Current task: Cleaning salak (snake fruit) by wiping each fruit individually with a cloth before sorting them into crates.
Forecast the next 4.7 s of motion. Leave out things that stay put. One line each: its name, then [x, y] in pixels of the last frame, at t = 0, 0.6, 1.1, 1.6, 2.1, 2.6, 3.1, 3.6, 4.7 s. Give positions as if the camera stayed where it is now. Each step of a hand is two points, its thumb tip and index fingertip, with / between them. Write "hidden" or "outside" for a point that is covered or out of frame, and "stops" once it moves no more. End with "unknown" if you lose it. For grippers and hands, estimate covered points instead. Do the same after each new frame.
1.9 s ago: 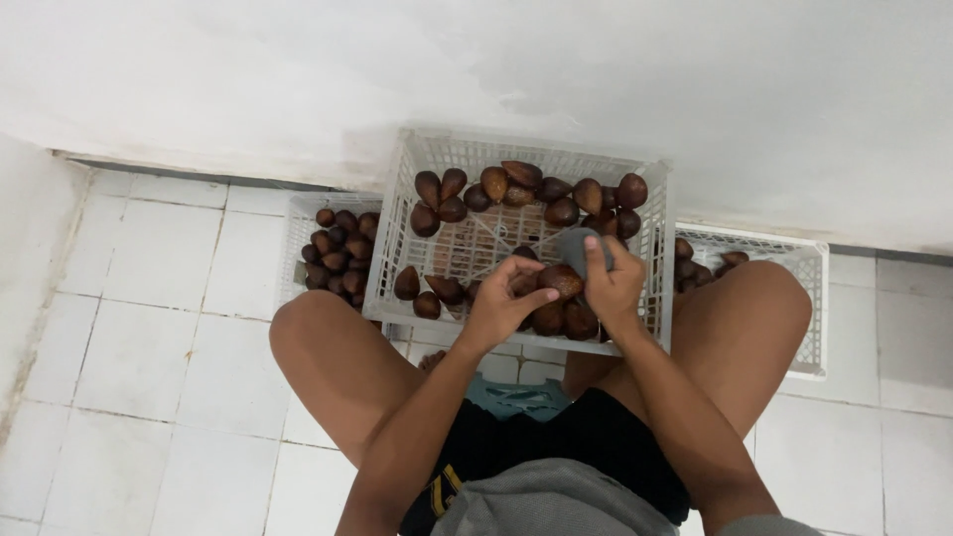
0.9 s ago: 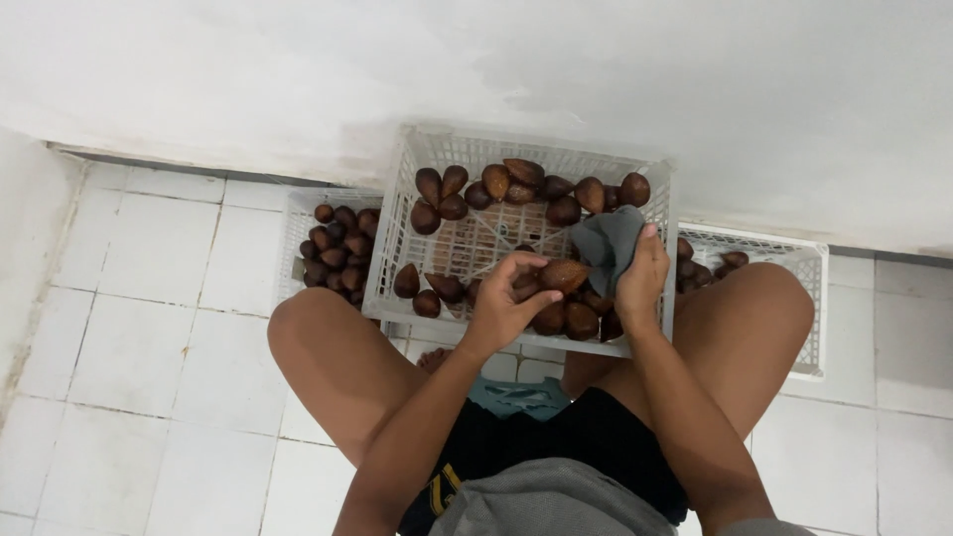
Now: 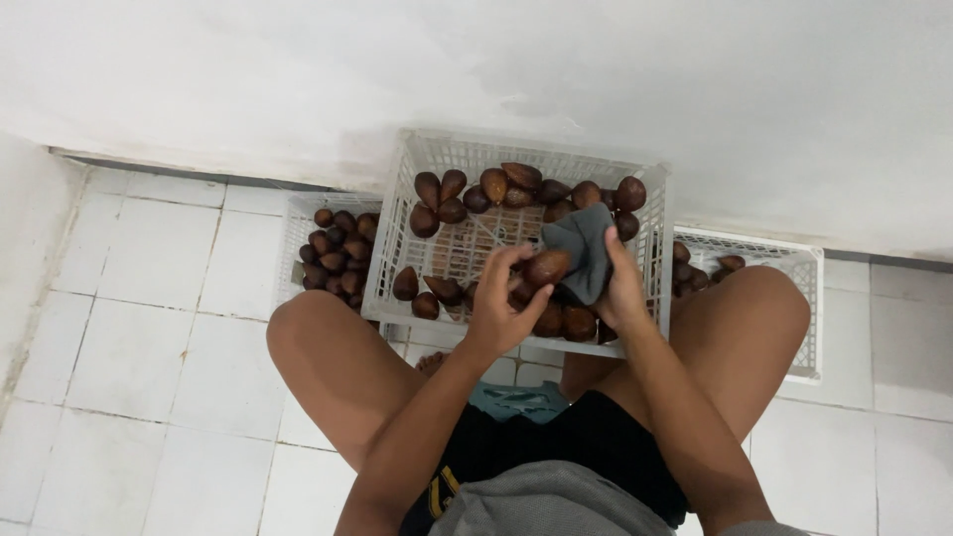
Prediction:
grey cloth: [582, 249] [553, 257] [552, 262] [561, 259] [556, 258] [555, 261] [586, 253] [576, 257] [575, 260]
right hand: [612, 220]/[584, 219] [557, 252]/[549, 237] [577, 237]/[550, 235] [599, 236]/[570, 236] [591, 236]/[562, 235] [565, 259]/[554, 241] [604, 241]/[593, 233] [572, 257]/[578, 239] [564, 266]/[573, 243]

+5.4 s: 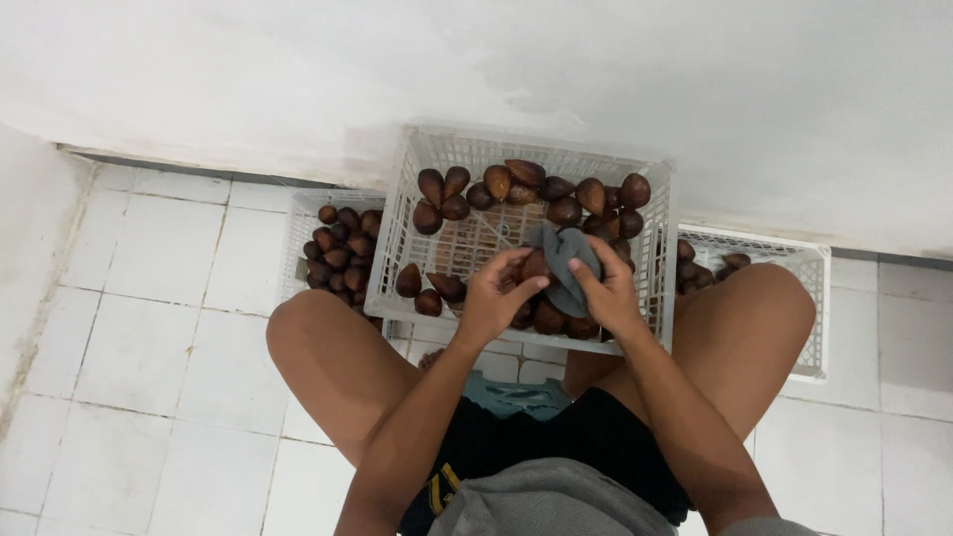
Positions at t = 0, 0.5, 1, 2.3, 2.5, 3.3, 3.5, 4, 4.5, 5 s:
grey cloth: [567, 262] [558, 261] [568, 258] [363, 333] [348, 325] [337, 305] [308, 293] [282, 288] [511, 252] [680, 214]
brown salak fruit: [535, 268] [537, 276] [547, 276] [346, 331] [336, 316] hidden hidden hidden hidden hidden
left hand: [547, 278]/[531, 252] [557, 288]/[539, 259] [547, 286]/[548, 258] [225, 251]/[216, 238] [222, 249]/[208, 236] [232, 246]/[217, 231] [236, 245]/[225, 233] [244, 210]/[270, 250] [466, 239]/[465, 239] [521, 262]/[520, 254]
right hand: [573, 261]/[573, 238] [562, 274]/[559, 241] [576, 267]/[575, 235] [344, 317]/[366, 321] [328, 304]/[356, 312] [316, 289]/[347, 296] [285, 282]/[307, 279] [259, 304]/[293, 247] [516, 270]/[520, 225] [695, 216]/[711, 196]

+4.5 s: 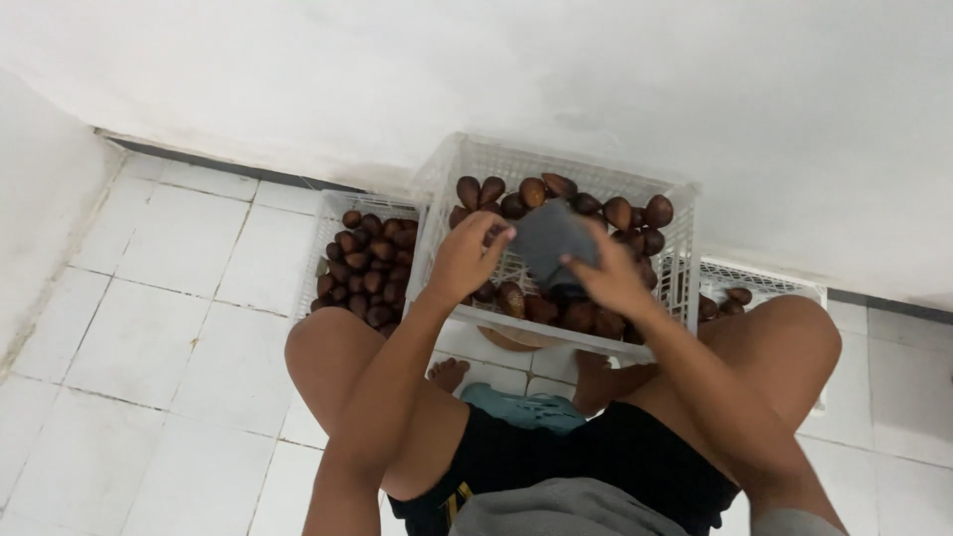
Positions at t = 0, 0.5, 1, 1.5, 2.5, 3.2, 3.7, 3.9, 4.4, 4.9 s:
grey cloth: [552, 246] [700, 231] [709, 230] [687, 233] [623, 261] [640, 252] [617, 258] [623, 260] [617, 259] [625, 244]
brown salak fruit: [555, 263] [555, 263] [555, 263] [558, 252] [601, 259] [619, 255] [601, 265] [612, 262] [602, 264] [594, 257]
left hand: [512, 230]/[509, 231] [551, 264]/[548, 257] [548, 281]/[567, 265] [547, 272]/[559, 239] [604, 254]/[604, 258] [618, 262]/[612, 245] [612, 270]/[615, 261] [618, 268]/[622, 254] [615, 269]/[615, 258] [600, 261]/[589, 251]
right hand: [556, 262]/[562, 222] [715, 232]/[728, 217] [718, 231]/[730, 217] [698, 231]/[708, 220] [630, 266]/[640, 233] [682, 223]/[633, 240] [628, 247]/[609, 251] [646, 224]/[611, 243] [642, 241]/[609, 245] [628, 263]/[630, 212]

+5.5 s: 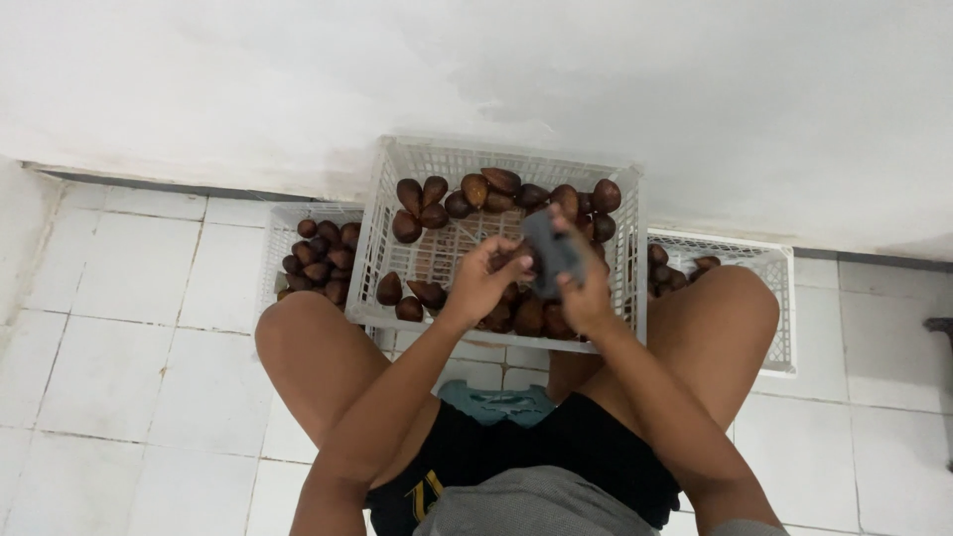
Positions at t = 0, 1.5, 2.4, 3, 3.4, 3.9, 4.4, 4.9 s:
grey cloth: [549, 252] [556, 268] [565, 256] [570, 261] [592, 250] [577, 259] [572, 265] [586, 257]
brown salak fruit: [523, 265] [538, 271] [539, 267] [551, 271] [541, 270] [551, 287] [549, 288] [528, 258]
left hand: [530, 262]/[526, 256] [549, 279]/[542, 275] [547, 278]/[537, 268] [548, 285]/[546, 273] [549, 280]/[548, 249] [552, 298]/[553, 271] [551, 297]/[554, 274] [532, 269]/[532, 239]
right hand: [555, 276]/[553, 215] [549, 251]/[552, 236] [557, 238]/[578, 237] [580, 234]/[566, 239] [607, 235]/[599, 246] [584, 249]/[579, 238] [569, 255]/[575, 250] [600, 260]/[602, 234]

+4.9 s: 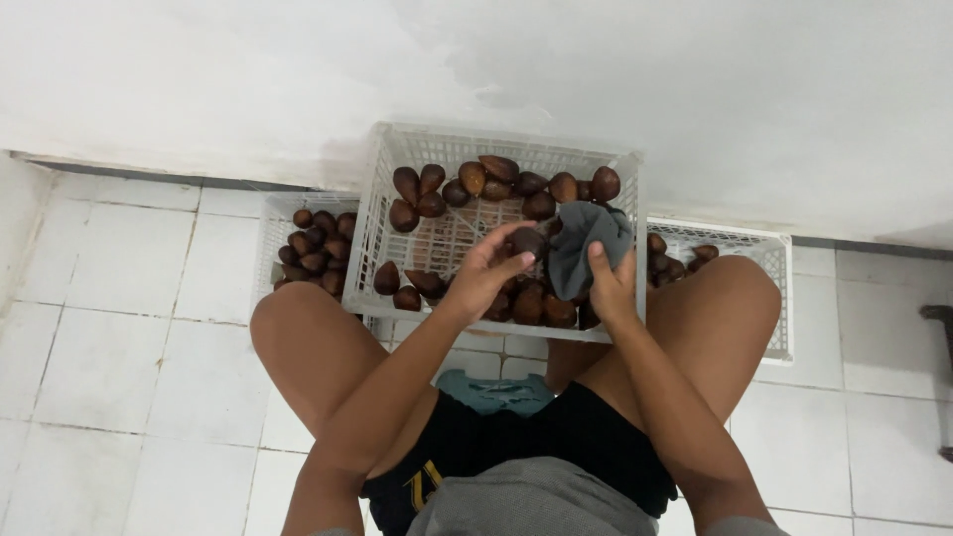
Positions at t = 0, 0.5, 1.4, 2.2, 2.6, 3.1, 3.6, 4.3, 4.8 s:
grey cloth: [585, 244] [589, 244] [562, 254] [577, 249] [571, 246] [563, 251] [549, 264] [539, 278] [490, 288]
brown salak fruit: [527, 244] [526, 249] [536, 245] [542, 261] [547, 274] [517, 242] [523, 269] [506, 276] [451, 289]
left hand: [531, 256]/[531, 225] [526, 255]/[529, 236] [531, 251]/[532, 224] [538, 259]/[532, 254] [550, 289]/[539, 271] [514, 256]/[509, 229] [529, 279]/[529, 253] [491, 292]/[487, 276] [445, 307]/[432, 294]
right hand: [600, 247]/[602, 221] [602, 250]/[601, 218] [603, 225]/[568, 212] [586, 273]/[584, 231] [575, 230]/[573, 249] [581, 222]/[581, 222] [553, 244]/[552, 233] [520, 289]/[533, 258] [471, 293]/[489, 283]

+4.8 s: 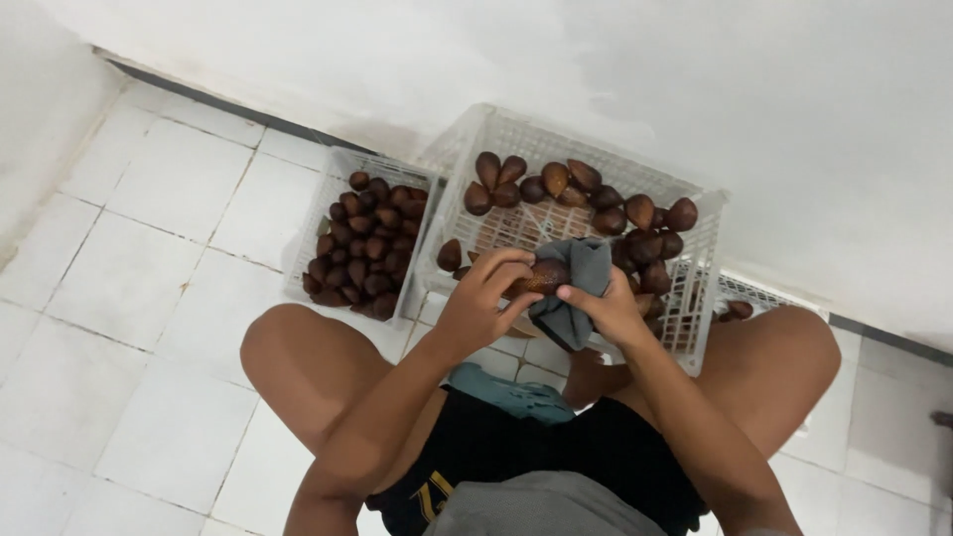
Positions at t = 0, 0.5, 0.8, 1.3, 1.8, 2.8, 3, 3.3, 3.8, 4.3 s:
grey cloth: [570, 286] [467, 320] [393, 334] [386, 312] [379, 313] [505, 263] [575, 259] [643, 276] [778, 242] [769, 246]
brown salak fruit: [541, 277] [435, 309] [362, 319] [367, 300] hidden hidden hidden hidden hidden hidden
brown salak fruit: hidden [520, 286] [520, 286] [520, 286] [520, 286] [520, 286] [520, 286] [520, 286] [520, 286] [532, 267]
left hand: [539, 292]/[533, 276] [400, 324]/[392, 293] [223, 219]/[239, 226] [187, 189]/[214, 193] [205, 162]/[227, 162] [500, 235]/[493, 233] [558, 244]/[548, 235] [602, 261]/[600, 231] [527, 237]/[520, 250] [522, 272]/[532, 256]
right hand: [552, 286]/[569, 282] [456, 316]/[462, 296] [364, 316]/[380, 311] [360, 299]/[395, 293] [359, 298]/[391, 296] [509, 242]/[528, 223] [578, 278]/[592, 242] [653, 281]/[652, 258] [780, 244]/[790, 238] [795, 234]/[787, 227]

